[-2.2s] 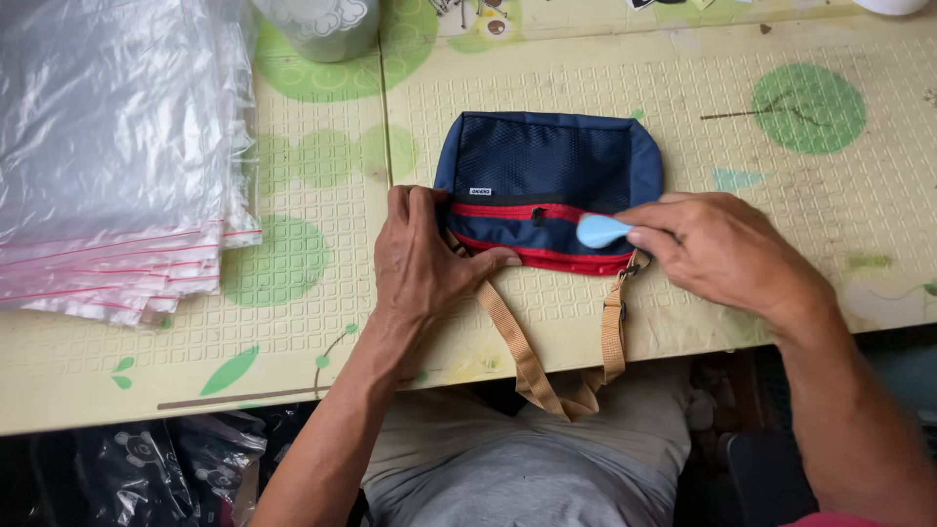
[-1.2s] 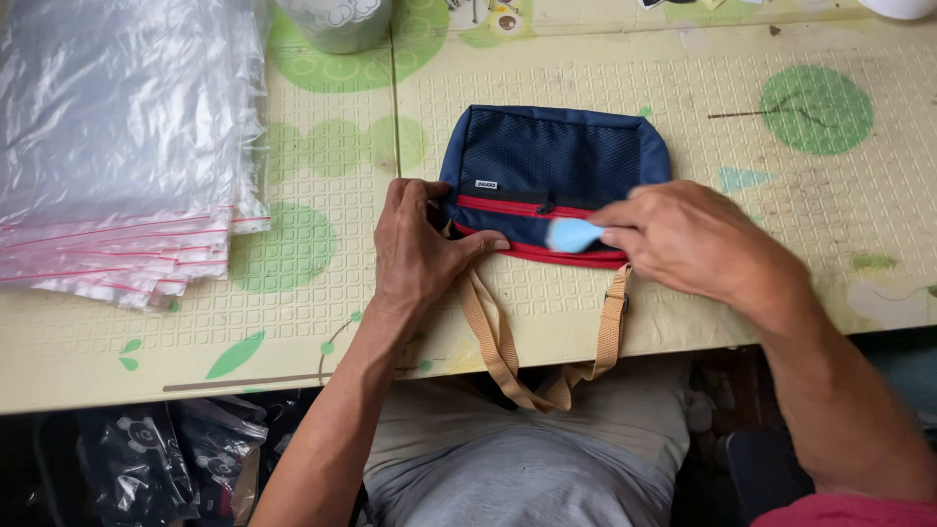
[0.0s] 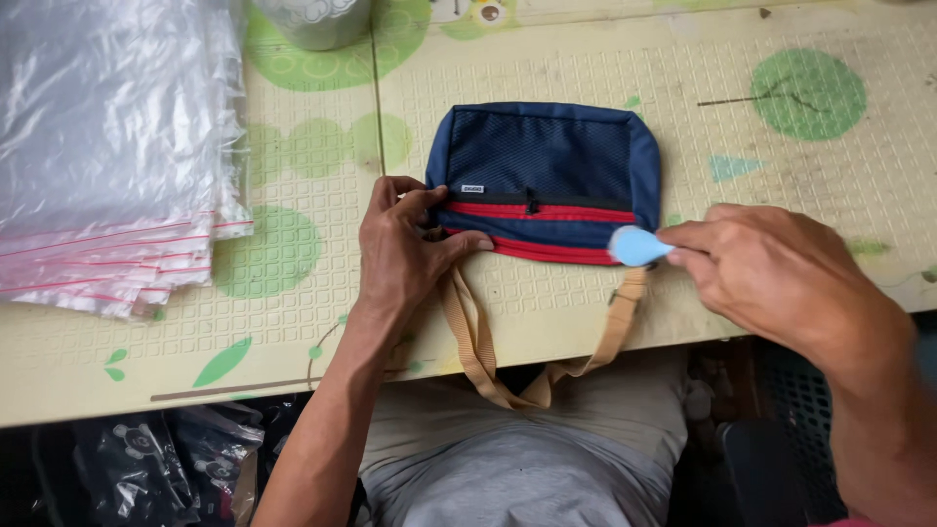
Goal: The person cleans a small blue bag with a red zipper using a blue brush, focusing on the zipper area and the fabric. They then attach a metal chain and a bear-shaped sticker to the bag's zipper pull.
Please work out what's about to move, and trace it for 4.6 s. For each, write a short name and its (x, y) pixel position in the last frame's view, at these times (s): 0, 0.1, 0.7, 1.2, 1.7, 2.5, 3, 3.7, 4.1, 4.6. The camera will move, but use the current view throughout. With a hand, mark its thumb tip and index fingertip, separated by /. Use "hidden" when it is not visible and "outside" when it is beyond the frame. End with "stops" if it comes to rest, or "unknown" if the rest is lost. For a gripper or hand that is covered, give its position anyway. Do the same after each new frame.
light blue brush: (663, 249) (747, 228) (585, 271) (634, 253) (683, 258) (645, 158) (501, 114) (437, 173) (491, 84) (672, 97)
left hand: (489, 242)/(446, 188) (491, 238)/(444, 197) (473, 211)/(466, 219) (473, 216)/(462, 221) (508, 230)/(466, 229) (629, 282)/(629, 256) (622, 281)/(622, 253) (631, 282)/(627, 246) (624, 281)/(629, 246) (625, 284)/(633, 253)
right hand: (677, 258)/(663, 236) (757, 246)/(754, 231) (596, 286)/(589, 267) (657, 303)/(632, 261) (704, 275)/(681, 245) (651, 173)/(638, 148) (507, 122)/(486, 103) (450, 169)/(427, 165) (506, 81)/(483, 93) (702, 86)/(666, 96)

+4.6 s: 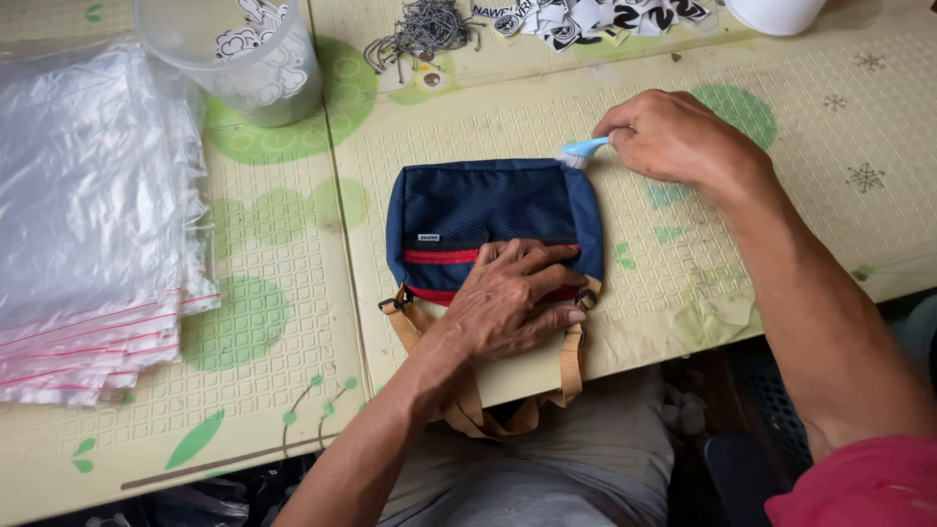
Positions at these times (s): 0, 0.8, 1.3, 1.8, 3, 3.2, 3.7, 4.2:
light blue brush: (600, 142) (639, 261) (623, 295) (628, 315) (625, 314) (619, 311) (617, 319) (609, 315)
left hand: (580, 316)/(586, 286) (587, 332)/(565, 265) (583, 331)/(574, 269) (572, 314)/(553, 296) (569, 300)/(564, 290) (564, 300)/(563, 289) (567, 294)/(566, 282) (557, 285)/(575, 270)
right hand: (623, 132)/(596, 141) (655, 277)/(631, 253) (635, 306)/(615, 280) (639, 326)/(621, 302) (643, 328)/(627, 304) (636, 326)/(622, 297) (629, 332)/(618, 306) (620, 330)/(610, 304)

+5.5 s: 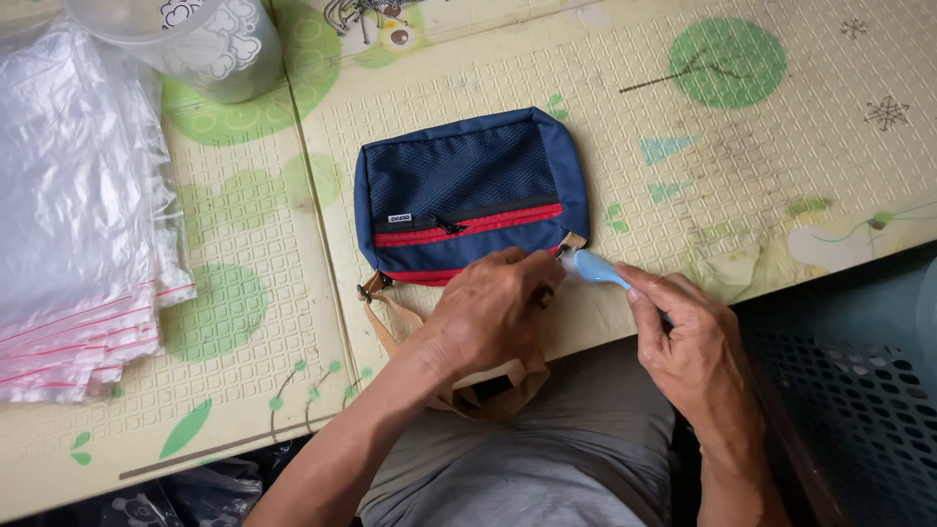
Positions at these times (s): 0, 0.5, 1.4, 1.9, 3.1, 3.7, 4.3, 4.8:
light blue brush: (619, 281) (649, 288) (625, 305) (629, 318) (647, 303) (634, 309) (533, 295) (412, 304)
left hand: (535, 339)/(554, 281) (548, 292)/(576, 271) (569, 288)/(567, 255) (558, 274)/(571, 264) (560, 284)/(569, 273) (542, 297)/(568, 269) (405, 267)/(392, 247) (367, 310)/(361, 277)
right hand: (633, 288)/(608, 267) (670, 301)/(644, 270) (640, 323)/(628, 290) (641, 338)/(634, 307) (655, 322)/(652, 294) (646, 328)/(631, 295) (558, 305)/(529, 280) (437, 310)/(410, 297)

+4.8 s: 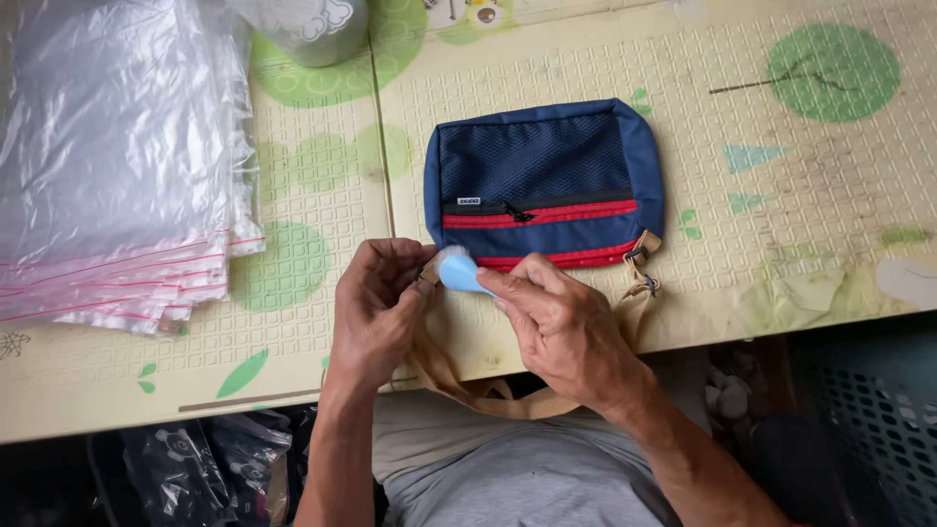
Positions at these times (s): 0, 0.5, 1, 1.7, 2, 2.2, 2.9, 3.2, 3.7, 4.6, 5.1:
light blue brush: (483, 284) (463, 320) (739, 201) (529, 274) (623, 250) (629, 256) (764, 192) (706, 217) stops
left hand: (427, 285)/(425, 252) (421, 295)/(411, 257) (466, 273)/(469, 241) (476, 229)/(469, 245) (473, 227)/(462, 240) (474, 227)/(462, 238) (494, 234)/(484, 241) (489, 229)/(485, 240) (473, 204)/(466, 241) (532, 261)/(524, 235) (539, 227)/(530, 225)
right hand: (500, 294)/(474, 278) (484, 321)/(452, 303) (752, 220)/(753, 190) (535, 287)/(506, 265) (634, 275)/(615, 253) (640, 275)/(623, 246) (731, 230)/(734, 211) (566, 262)/(566, 252) (467, 268)/(470, 256) (673, 277)/(622, 262) (589, 228)/(589, 229)

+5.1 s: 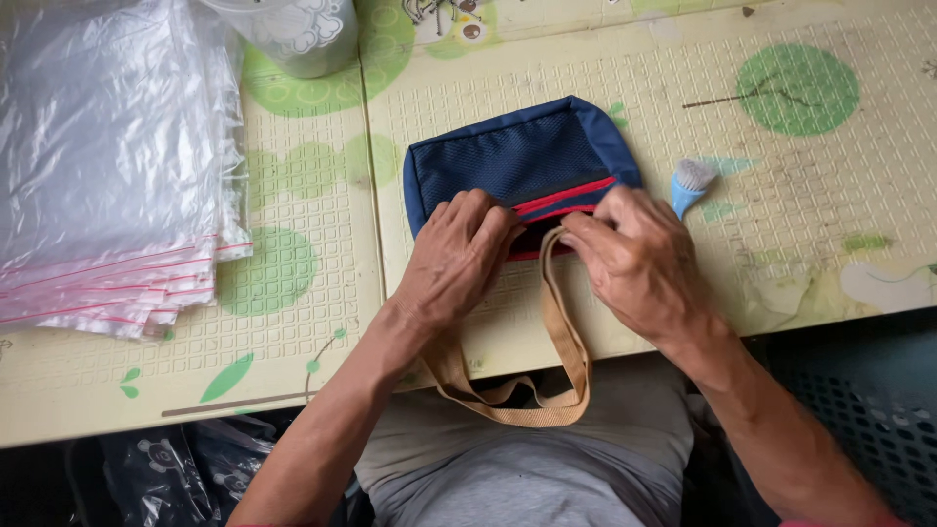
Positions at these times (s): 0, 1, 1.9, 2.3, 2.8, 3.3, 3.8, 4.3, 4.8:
navy bag with red zippers and tan strap: (523, 179) (511, 155) (509, 161) (507, 164) (507, 162) (502, 163) (500, 159) stops
left hand: (520, 229)/(511, 227) (524, 208)/(529, 170) (491, 211)/(495, 195) (393, 262)/(424, 261) (371, 254)/(412, 244) (360, 254)/(404, 228) (374, 228)/(394, 220) (378, 224)/(371, 205) (374, 217)/(365, 220)
right hand: (569, 231)/(568, 232) (566, 188)/(573, 156) (557, 231)/(529, 246) (552, 303)/(543, 314) (548, 336)/(532, 328) (557, 346)/(542, 343) (547, 342)/(552, 343) (508, 236)/(525, 212) (479, 197)/(479, 157)

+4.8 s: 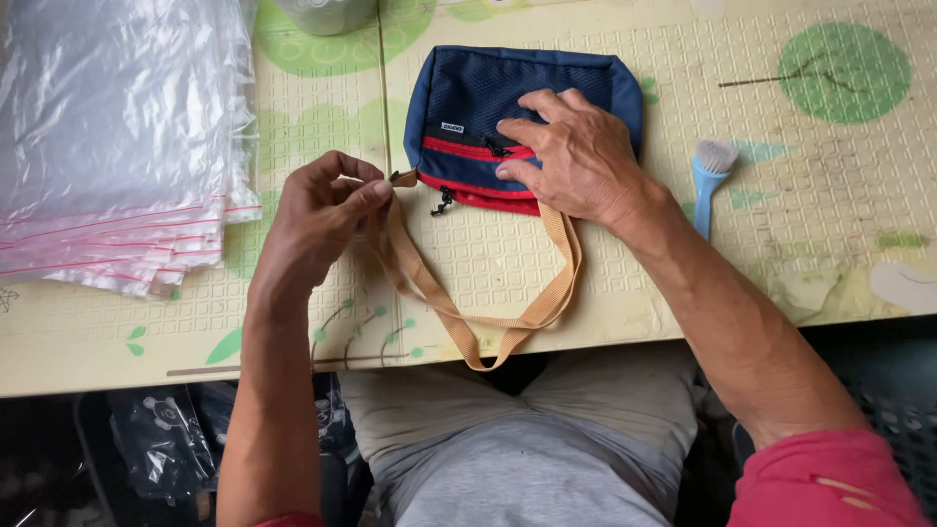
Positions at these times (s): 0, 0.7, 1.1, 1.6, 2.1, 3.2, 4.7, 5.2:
navy bag with red zippers and tan strap: (523, 127) (521, 126) (523, 126) (521, 125) (518, 127) (455, 120) (468, 138) (477, 134)
left hand: (390, 184)/(381, 187) (382, 188)/(365, 202) (352, 224)/(335, 229) (398, 186)/(408, 196) (404, 176)/(393, 198) (343, 175)/(352, 170) (516, 179)/(504, 183) (486, 186)/(492, 168)
right hand: (499, 171)/(502, 129) (499, 173)/(501, 127) (499, 171)/(501, 128) (501, 202)/(500, 168) (557, 261)/(544, 263) (645, 281)/(639, 279) (538, 155)/(552, 137) (556, 175)/(552, 128)

